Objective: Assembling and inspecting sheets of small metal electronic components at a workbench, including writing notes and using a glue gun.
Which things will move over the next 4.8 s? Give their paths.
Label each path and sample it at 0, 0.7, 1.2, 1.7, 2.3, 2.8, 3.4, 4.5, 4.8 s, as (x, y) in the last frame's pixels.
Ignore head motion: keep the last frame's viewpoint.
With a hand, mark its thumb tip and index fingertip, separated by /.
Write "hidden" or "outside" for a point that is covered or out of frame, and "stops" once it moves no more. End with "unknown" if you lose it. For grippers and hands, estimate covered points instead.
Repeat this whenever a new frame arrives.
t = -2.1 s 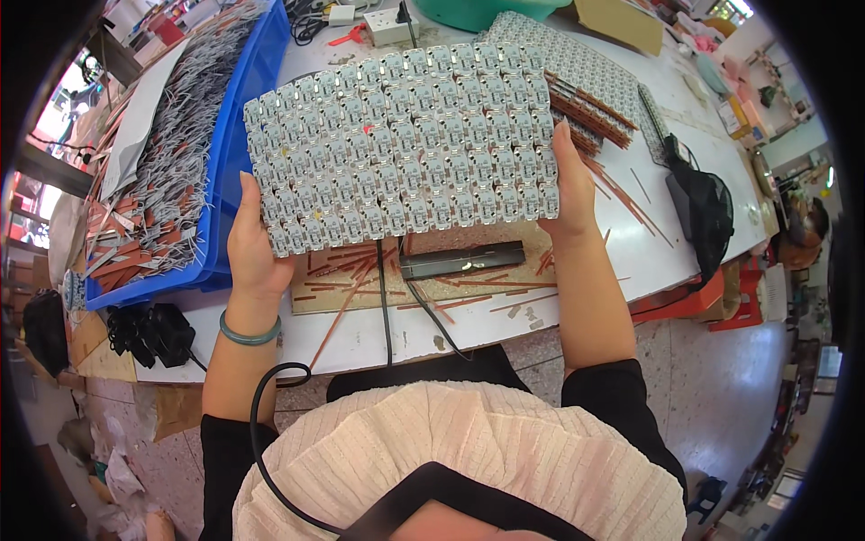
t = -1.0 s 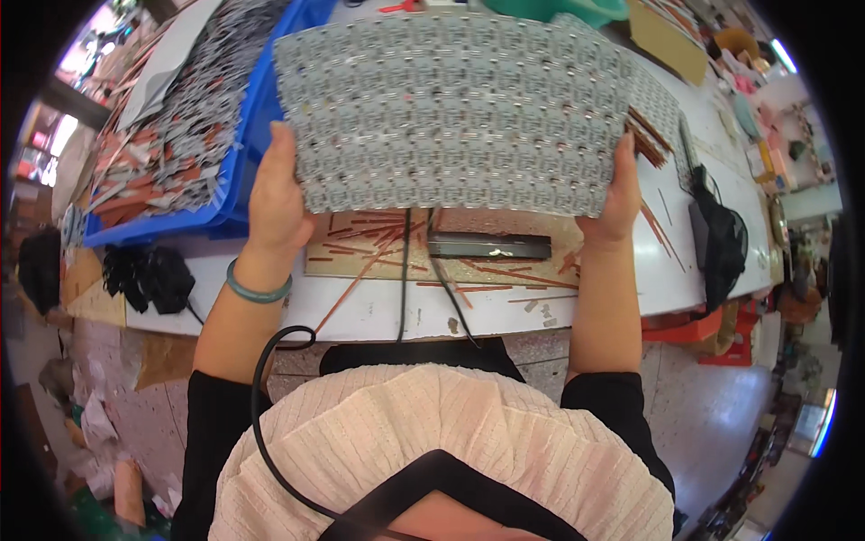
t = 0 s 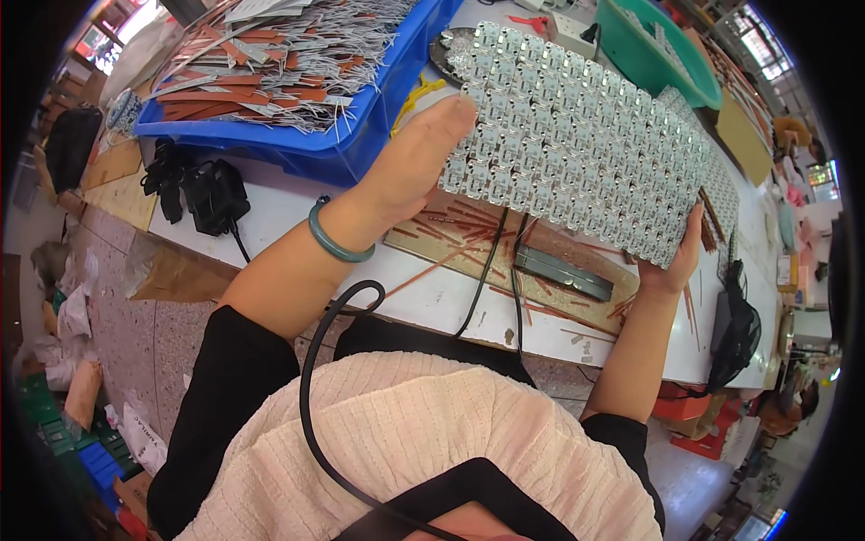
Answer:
gray circuit board sheet with round metal contacts: (578, 146) (621, 155) (584, 166) (589, 92) (595, 184) (571, 157) (563, 165) (558, 172) (557, 177)
left hand: (460, 96)/(495, 93) (556, 198)/(589, 166) (509, 111)/(538, 113) (542, 137)/(544, 105) (537, 124)/(566, 133) (500, 95)/(544, 102) (496, 87)/(540, 100) (510, 102)/(533, 115) (526, 108)/(555, 131)
right hand: (694, 211)/(674, 178) (663, 183)/(650, 146) (626, 196)/(616, 162) (617, 211)/(605, 153) (672, 182)/(654, 158) (620, 179)/(615, 147) (619, 176)/(613, 151) (616, 177)/(607, 152) (607, 177)/(599, 155)

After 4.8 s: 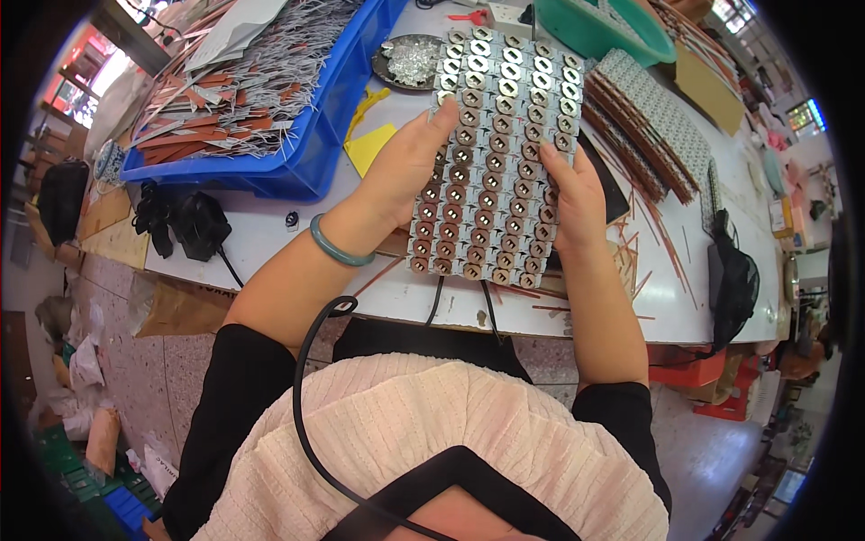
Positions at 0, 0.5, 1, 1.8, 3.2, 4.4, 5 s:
gray circuit board sheet with round metal contacts: (496, 156) (492, 161) (496, 155) (486, 170) (476, 189) (483, 172) (451, 295)
left hand: (447, 97)/(488, 113) (445, 92)/(470, 111) (465, 117)/(484, 122) (489, 143)/(496, 140) (490, 154)/(507, 151) (522, 186)/(518, 158) (441, 317)/(475, 285)
right hand: (545, 145)/(537, 127) (549, 143)/(535, 128) (535, 153)/(526, 127) (550, 137)/(516, 129) (539, 141)/(512, 150) (495, 180)/(517, 137) (507, 327)/(511, 289)

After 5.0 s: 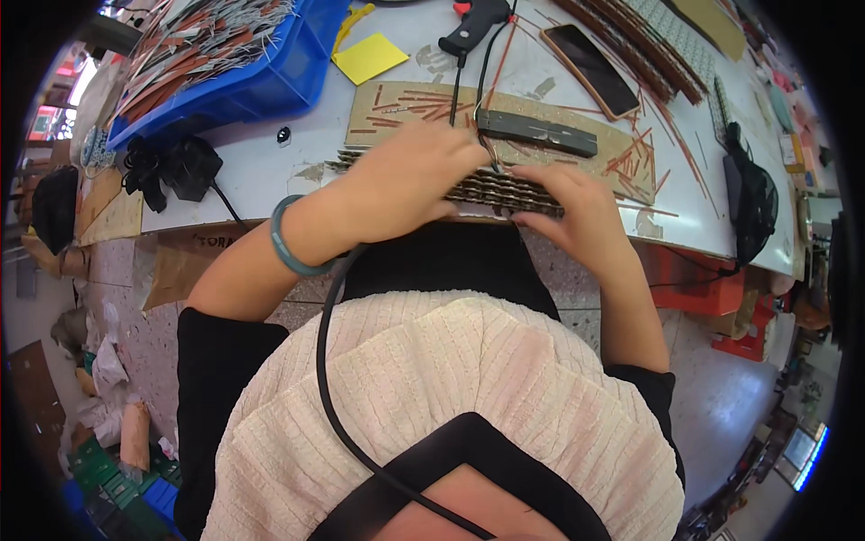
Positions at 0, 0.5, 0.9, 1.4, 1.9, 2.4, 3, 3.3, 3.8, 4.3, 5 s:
gray circuit board sheet with round metal contacts: (459, 185) (459, 189) (453, 181) (443, 176) (450, 183) (448, 184) (477, 186) (480, 189) (449, 101) (422, 92) (504, 5)
left hand: (451, 211)/(485, 169) (400, 201)/(395, 155) (392, 194)/(384, 123) (387, 188)/(378, 118) (391, 198)/(376, 123) (394, 201)/(371, 116) (447, 219)/(471, 148) (443, 212)/(466, 155) (416, 76)/(473, 116) (401, 57)/(458, 85) (493, 22)/(516, 30)
right hand: (525, 219)/(525, 176) (531, 227)/(541, 182) (543, 227)/(553, 173) (553, 214)/(556, 196) (549, 214)/(562, 167) (551, 213)/(561, 179) (551, 216)/(563, 170) (546, 217)/(565, 166) (588, 193)/(620, 143) (589, 190)/(615, 142) (476, 133)/(513, 68)

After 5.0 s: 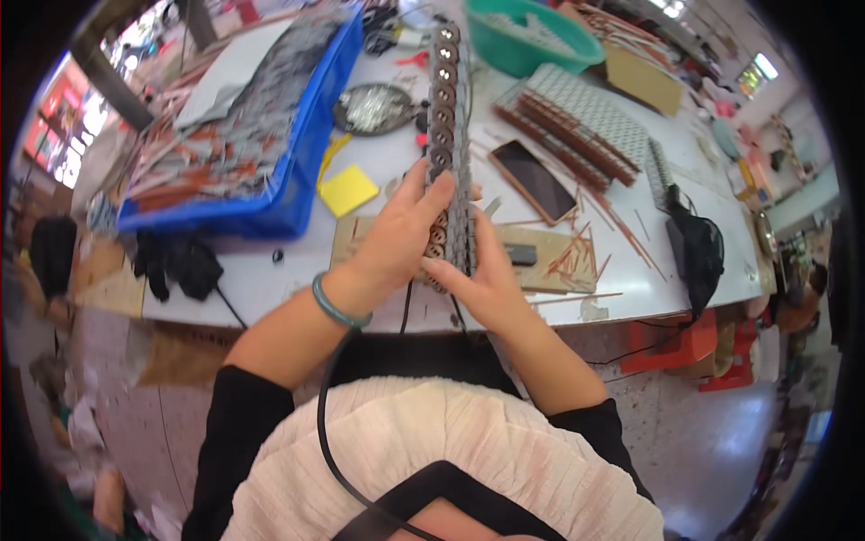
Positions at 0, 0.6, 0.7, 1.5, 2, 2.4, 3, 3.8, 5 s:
gray circuit board sheet with round metal contacts: (449, 149) (568, 20) (559, 2) hidden hidden hidden hidden hidden hidden
gray circuit board sheet with orange edges: (588, 115) (588, 115) (588, 115) (600, 119) (498, 113) (479, 129) (480, 133) (486, 138) hidden
left hand: (438, 172)/(459, 169) (430, 220)/(437, 187) (431, 232)/(439, 199) (431, 229)/(441, 214) (371, 150)/(393, 129) (370, 164)/(392, 149) (359, 160)/(380, 137) (351, 156)/(368, 137) unknown
right hand: (431, 266)/(458, 203) (569, 54)/(583, 35) (564, 20)/(587, 6) (641, 144)/(650, 160) (612, 144)/(616, 125) (601, 150)/(587, 130) (604, 150)/(590, 132) (603, 155)/(591, 139) unknown

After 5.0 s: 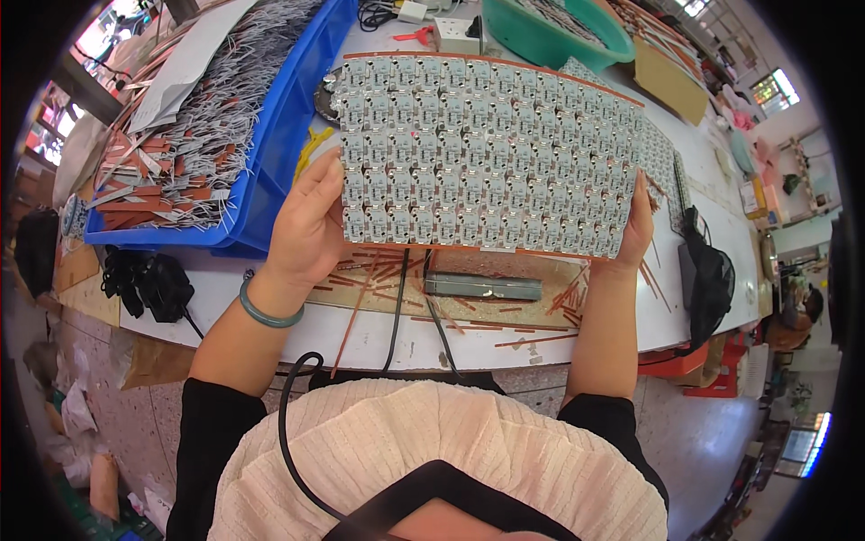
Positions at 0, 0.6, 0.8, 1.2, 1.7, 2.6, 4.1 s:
gray circuit board sheet with orange edges: hidden (471, 196) (456, 166) (244, 184) (295, 282) (285, 307) (300, 315)
black glue gun with red trigger: (436, 134) (436, 134) (436, 134) (436, 134) (474, 101) (588, 169) (433, 286)

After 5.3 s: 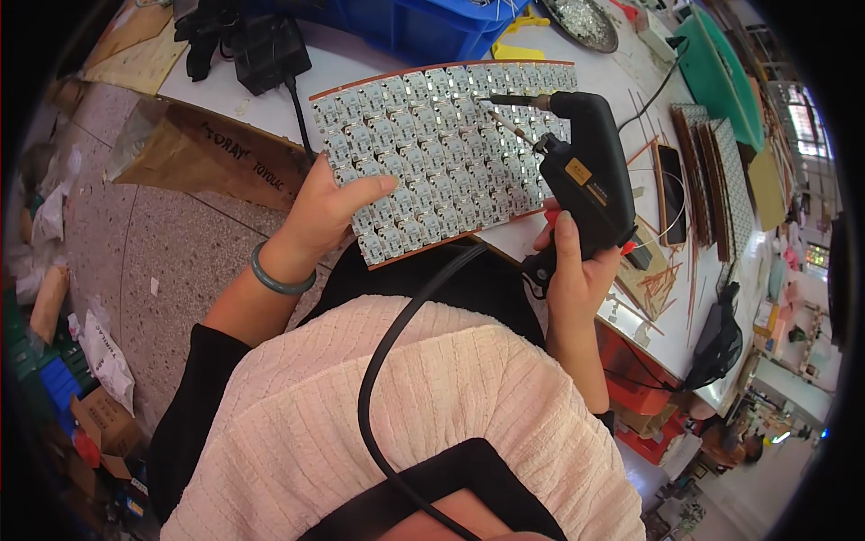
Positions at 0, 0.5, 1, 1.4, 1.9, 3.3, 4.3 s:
gray circuit board sheet with orange edges: (446, 156) (444, 157) (450, 155) (454, 142) (447, 134) (452, 127) (423, 87)
black glue gun with red trigger: (588, 173) (585, 172) (618, 194) (652, 220) (655, 217) (655, 219) (676, 138)
left hand: (389, 182)/(399, 130) (388, 181)/(397, 131) (389, 174)/(400, 131) (319, 113)/(385, 94) (291, 99)/(365, 72) (260, 102)/(344, 65) (221, 110)/(289, 67)
right hand: (555, 217)/(570, 195) (557, 214)/(562, 198) (605, 224)/(586, 209) (652, 243)/(630, 223) (656, 248)/(638, 217) (657, 253)/(640, 216) (681, 148)/(663, 129)

